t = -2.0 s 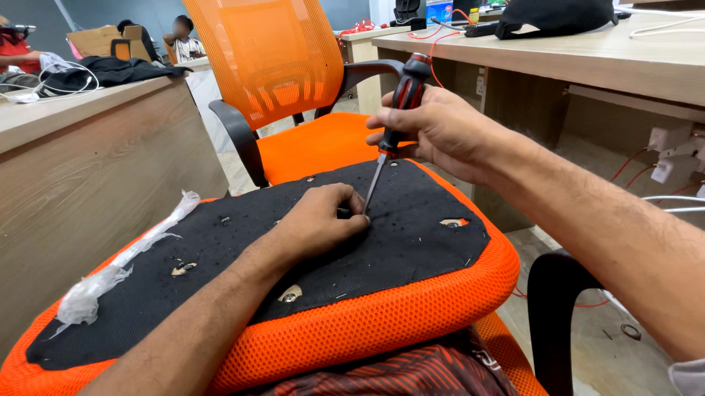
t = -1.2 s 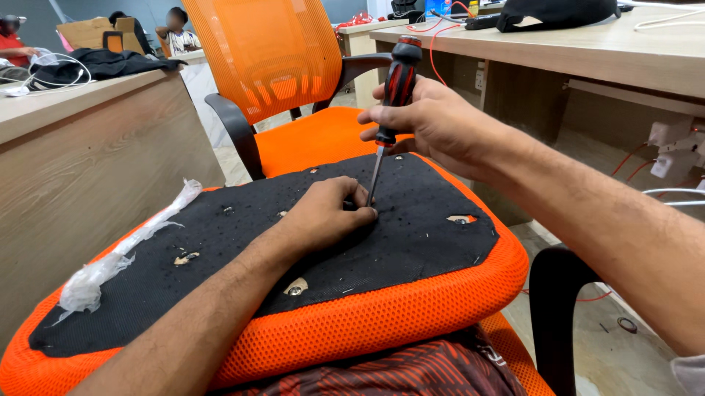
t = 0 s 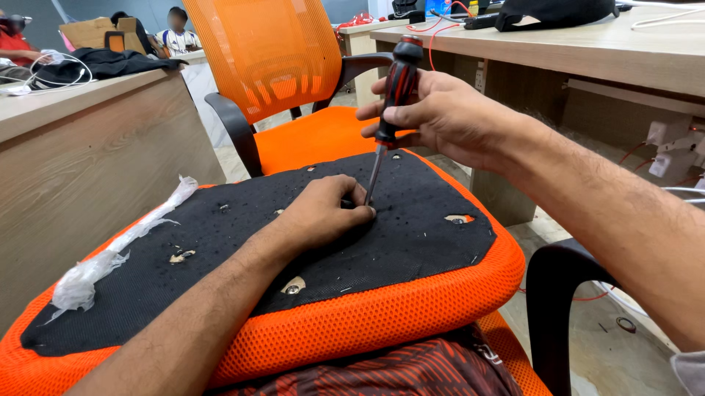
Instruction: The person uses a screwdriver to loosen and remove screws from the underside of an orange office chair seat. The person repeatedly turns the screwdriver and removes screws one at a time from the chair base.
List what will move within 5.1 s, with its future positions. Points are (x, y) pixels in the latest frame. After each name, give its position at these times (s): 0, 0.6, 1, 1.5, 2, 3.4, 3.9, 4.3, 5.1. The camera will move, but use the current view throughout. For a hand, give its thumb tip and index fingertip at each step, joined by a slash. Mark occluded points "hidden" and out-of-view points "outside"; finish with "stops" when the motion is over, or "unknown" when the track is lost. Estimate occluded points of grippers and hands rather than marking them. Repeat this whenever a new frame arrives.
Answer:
red and black screwdriver: (389, 123) (392, 124) (397, 127) (393, 126) (403, 129) (396, 128) (387, 128) (392, 127) (393, 130)
left hand: (369, 215)/(357, 216) (370, 215)/(359, 214) (371, 215)/(358, 217) (370, 215)/(357, 216) (313, 135)/(347, 110) (360, 209)/(362, 193) (360, 212)/(363, 194) stops
right hand: (376, 109)/(372, 90) (381, 110)/(390, 106) (383, 109)/(385, 106) (391, 122)/(382, 103) (395, 112)/(397, 111) (394, 110)/(399, 105) (388, 118)/(375, 95) (390, 114)/(381, 95) (391, 110)/(382, 97)

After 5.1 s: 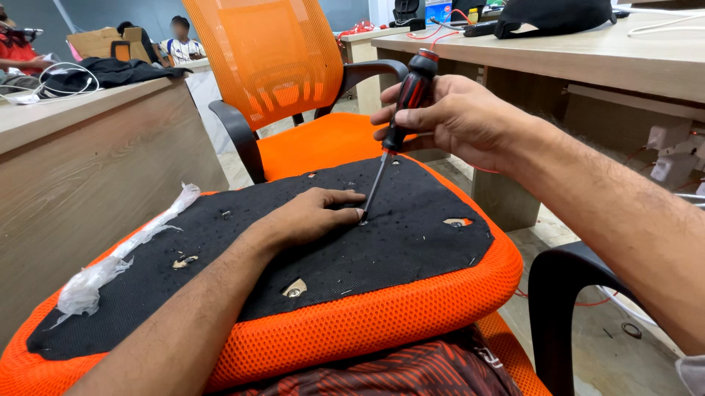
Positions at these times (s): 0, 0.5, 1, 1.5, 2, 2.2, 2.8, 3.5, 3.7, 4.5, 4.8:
right hand: (395, 113)/(386, 100) (398, 113)/(403, 111) (400, 109)/(401, 106) (386, 113)/(382, 94) (395, 114)/(399, 105) (399, 109)/(395, 97) (397, 112)/(398, 105) (398, 112)/(395, 103) (394, 106)/(397, 105) (399, 116)/(390, 99) (397, 116)/(391, 98)

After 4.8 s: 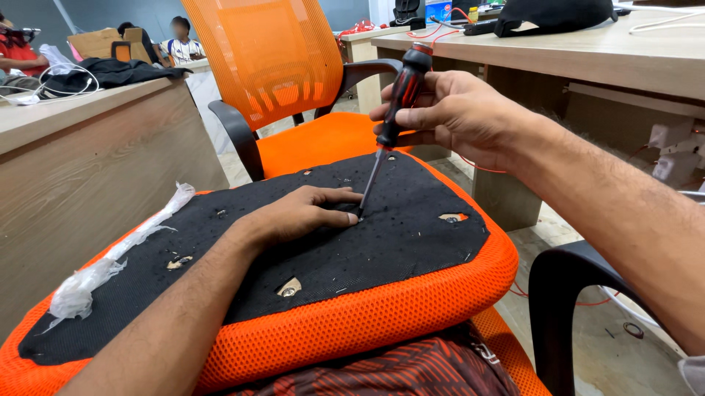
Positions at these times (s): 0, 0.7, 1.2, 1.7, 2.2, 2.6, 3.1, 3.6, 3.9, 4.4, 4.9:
red and black screwdriver: (391, 129) (384, 125) (385, 127) (392, 129) (396, 128) (398, 129) (390, 126) (365, 122) (366, 121) (390, 124) (381, 124)
left hand: (353, 222)/(361, 200) (360, 220)/(364, 199) (357, 221)/(360, 200) (357, 221)/(359, 201) (359, 221)/(361, 200) (359, 221)/(362, 200) (358, 222)/(364, 205) (359, 219)/(354, 207) (369, 226)/(354, 205) (365, 231)/(353, 211) (365, 233)/(351, 214)
right hand: (395, 115)/(389, 96) (374, 108)/(367, 94) (384, 118)/(378, 104) (386, 115)/(392, 111) (396, 114)/(390, 100) (401, 114)/(395, 98) (384, 116)/(388, 104) (351, 115)/(360, 97) (366, 113)/(367, 96) (376, 109)/(384, 107) (372, 112)/(371, 97)

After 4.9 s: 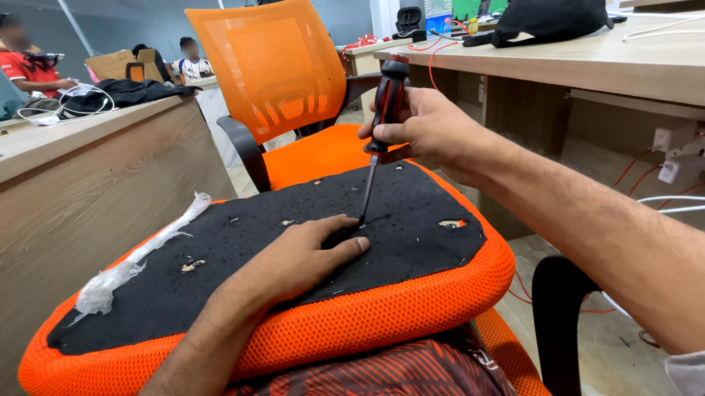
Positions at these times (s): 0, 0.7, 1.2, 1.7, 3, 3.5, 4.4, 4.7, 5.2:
red and black screwdriver: (380, 139) (386, 140) (378, 138) (391, 139) (340, 143) (339, 147) (337, 144) (351, 140) (382, 133)
left hand: (367, 245)/(354, 225) (366, 245)/(354, 227) (364, 246)/(352, 224) (368, 244)/(356, 227) (365, 180)/(359, 186) (362, 181)/(358, 187) (364, 187)/(359, 196) (371, 193)/(364, 197) (373, 225)/(365, 221)
right hand: (371, 127)/(370, 113) (379, 131)/(379, 119) (375, 130)/(377, 116) (379, 121)/(385, 113) (388, 108)/(405, 90) unknown

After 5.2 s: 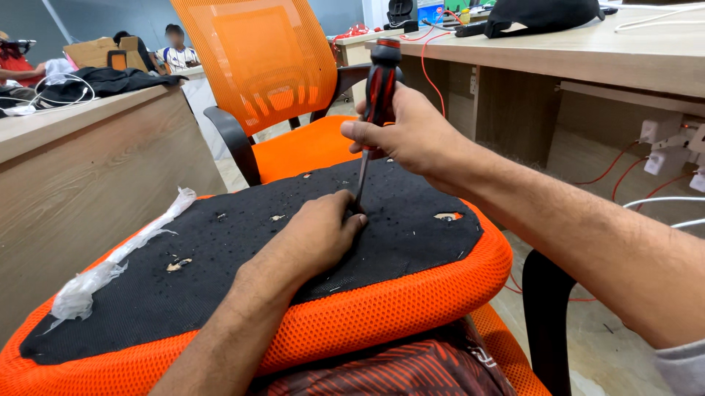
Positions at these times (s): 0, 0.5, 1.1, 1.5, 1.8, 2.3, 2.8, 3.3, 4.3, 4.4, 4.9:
red and black screwdriver: (373, 125) (379, 130) (382, 131) stops
left hand: (364, 220)/(355, 215) (358, 231)/(346, 216) stops
right hand: (355, 129)/(362, 115) (370, 121)/(372, 107) (371, 124)/(378, 115) (374, 123)/(380, 111) (374, 122)/(382, 114) (378, 122)/(380, 108) (381, 122)/(384, 114) (377, 121)/(378, 114) (380, 121)/(385, 114) stops

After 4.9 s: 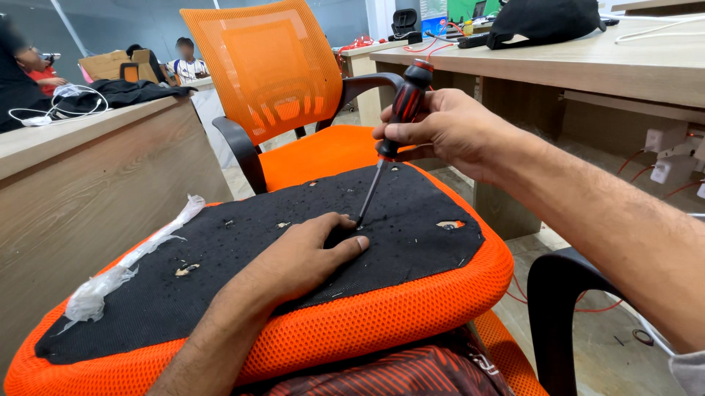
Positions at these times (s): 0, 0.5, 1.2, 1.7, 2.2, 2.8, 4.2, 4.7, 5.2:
red and black screwdriver: (392, 141) (396, 143) (396, 143) (391, 142) (381, 141) (374, 143) (387, 144) stops
right hand: (388, 128)/(388, 120) (385, 129)/(389, 124) (385, 133)/(385, 120) (386, 134)/(386, 118) (374, 136)/(376, 118) (367, 136)/(366, 119) (379, 139)/(379, 123) (377, 140)/(384, 130) (378, 139)/(377, 122)

